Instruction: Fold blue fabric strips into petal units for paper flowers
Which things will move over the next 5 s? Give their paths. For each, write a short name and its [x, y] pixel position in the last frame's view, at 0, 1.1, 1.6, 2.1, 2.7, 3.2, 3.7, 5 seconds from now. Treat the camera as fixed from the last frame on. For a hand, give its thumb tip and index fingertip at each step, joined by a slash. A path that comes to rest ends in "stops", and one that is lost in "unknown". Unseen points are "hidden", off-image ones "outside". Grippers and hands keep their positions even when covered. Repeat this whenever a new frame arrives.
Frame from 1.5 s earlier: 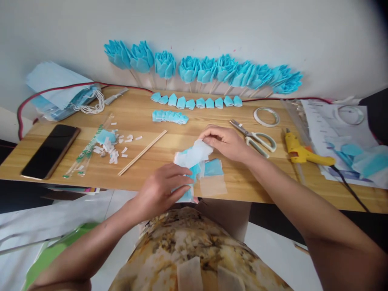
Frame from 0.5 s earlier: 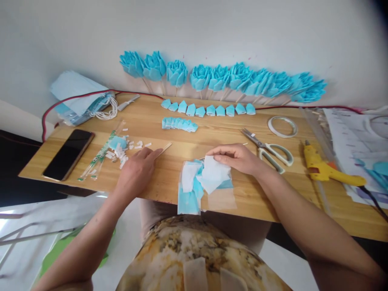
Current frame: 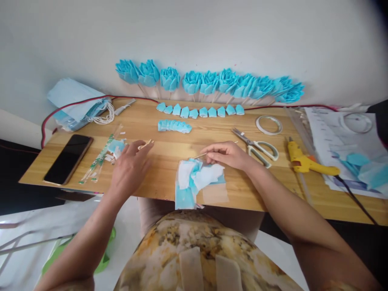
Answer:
thin wooden stick: [201, 156] [246, 132] [272, 136] [321, 144] stops
left hand: [150, 155]/[153, 145] [186, 135]/[189, 131] [176, 124]/[179, 120] [173, 124]/[175, 121] stops
right hand: [206, 156]/[199, 155] [234, 131]/[228, 131] [272, 137]/[264, 135] [234, 143]/[237, 123] [251, 140]/[255, 126] [268, 135]/[260, 130] [265, 121]/[259, 116] [240, 94]/[237, 101]

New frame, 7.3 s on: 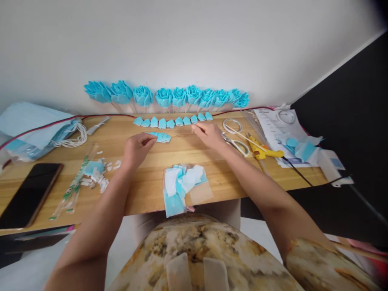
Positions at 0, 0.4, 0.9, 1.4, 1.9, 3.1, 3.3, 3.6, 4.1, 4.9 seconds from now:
blue and white fabric piece: [193, 175] [193, 175] [193, 175] [193, 175] [193, 175] [190, 174] [190, 161] [192, 151] [198, 140] [204, 132]
white fabric rectangle: hidden hidden hidden hidden hidden hidden hidden hidden [186, 148] [195, 160]
wooden chopstick: hidden hidden hidden [118, 201] [132, 171] [129, 171] stops
left hand: [155, 139]/[157, 140] [154, 138]/[157, 134] [166, 133]/[169, 126] [156, 154]/[159, 149] [130, 177]/[135, 166] [184, 141]/[182, 147] [189, 143]/[191, 143] [189, 147]/[188, 136] [183, 151]/[190, 137] [193, 162]/[199, 156]
right hand: [193, 125]/[195, 134] [192, 137]/[196, 144] [189, 141]/[199, 147] [190, 142]/[195, 149] [189, 142]/[194, 149] [192, 164]/[193, 166] [192, 152]/[194, 153] [193, 144]/[195, 146] [200, 129]/[201, 137] [208, 123]/[207, 132]

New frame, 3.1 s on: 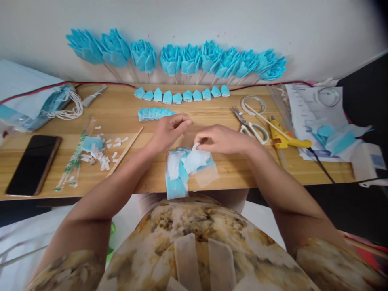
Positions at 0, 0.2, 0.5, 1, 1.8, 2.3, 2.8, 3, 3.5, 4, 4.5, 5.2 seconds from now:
blue and white fabric piece: [196, 158] [197, 145] [200, 133] [209, 121] [217, 111] [209, 116] [197, 117] [201, 130] [201, 128] [201, 126] [196, 121] [197, 122]
white fabric rectangle: hidden hidden hidden [194, 130] [203, 145] [205, 158] stops
left hand: [192, 121]/[190, 128] [198, 124]/[200, 124] [198, 128]/[198, 114] [190, 133]/[200, 116] [202, 147]/[209, 140] [199, 126]/[197, 117] [191, 126]/[189, 131] [191, 124]/[192, 125] [192, 124]/[192, 124] [194, 119]/[190, 132] [195, 121]/[188, 129] [196, 122]/[193, 125]
right hand: [199, 149]/[200, 151] [201, 135]/[203, 136] [202, 125]/[204, 128] [213, 107]/[213, 117] [225, 99]/[221, 111] [216, 104]/[216, 116] [203, 122]/[200, 113] [199, 127]/[203, 126] [200, 126]/[203, 127] [202, 124]/[202, 131] [210, 114]/[207, 110] [212, 114]/[207, 118]

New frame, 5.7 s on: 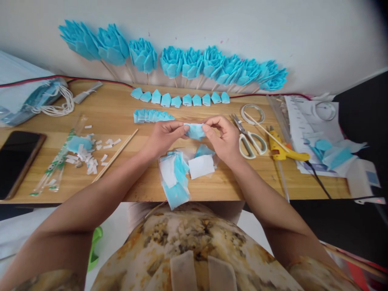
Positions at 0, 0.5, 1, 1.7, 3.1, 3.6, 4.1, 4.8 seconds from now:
blue and white fabric piece: [195, 131] [195, 130] [192, 126] [193, 128] [196, 128] [197, 130] [205, 121] [188, 123]
left hand: [194, 127]/[190, 135] [192, 123]/[189, 134] [189, 119]/[187, 130] [188, 117]/[186, 128] [191, 121]/[187, 132] [190, 124]/[188, 129] [193, 120]/[202, 134] [186, 125]/[190, 121]
right hand: [204, 126]/[205, 129] [205, 121]/[209, 128] [200, 127]/[195, 130] [198, 128]/[202, 135] [211, 117]/[202, 125] [204, 121]/[202, 125] [213, 120]/[208, 122] [208, 127]/[199, 119]

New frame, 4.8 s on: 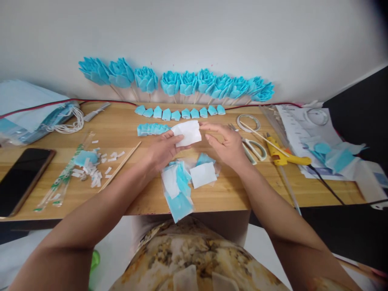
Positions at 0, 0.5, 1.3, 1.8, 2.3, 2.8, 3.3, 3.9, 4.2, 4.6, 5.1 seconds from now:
left hand: [185, 135]/[189, 131] [188, 137]/[192, 132] [195, 142]/[188, 118] [186, 138]/[180, 116] [188, 141]/[184, 116] [195, 139]/[192, 142] [187, 136]/[184, 142] [191, 138]/[185, 146] [191, 139]/[182, 149] [191, 139]/[183, 151] [191, 138]/[186, 150]
right hand: [206, 136]/[197, 129] [199, 137]/[197, 137] [203, 134]/[205, 138] [200, 136]/[202, 135] [196, 140]/[195, 138] [197, 135]/[198, 136] [203, 140]/[196, 125] [193, 144]/[191, 146] [192, 143]/[192, 144] [193, 139]/[195, 141] [193, 136]/[195, 124]

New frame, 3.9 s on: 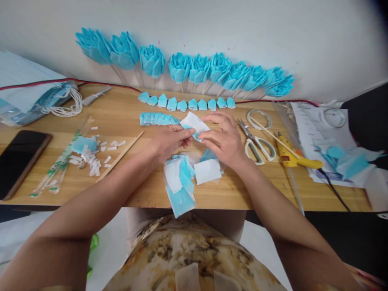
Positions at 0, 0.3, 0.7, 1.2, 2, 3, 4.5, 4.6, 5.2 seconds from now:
blue and white fabric piece: [195, 125] [194, 125] [194, 125] [198, 125] [200, 124] [199, 140] [199, 133] stops
left hand: [199, 131]/[191, 140] [199, 132]/[188, 142] [199, 132]/[189, 145] [199, 130]/[192, 144] [198, 129]/[194, 138] [201, 132]/[194, 144] [196, 126]/[191, 137] [196, 126]/[192, 138] [197, 123]/[193, 139]
right hand: [201, 137]/[198, 139] [200, 137]/[199, 138] [200, 132]/[202, 134] [202, 129]/[204, 116] [198, 133]/[197, 123] [207, 133]/[201, 134] [205, 131]/[203, 140] [199, 135]/[200, 140] [200, 134]/[206, 141]

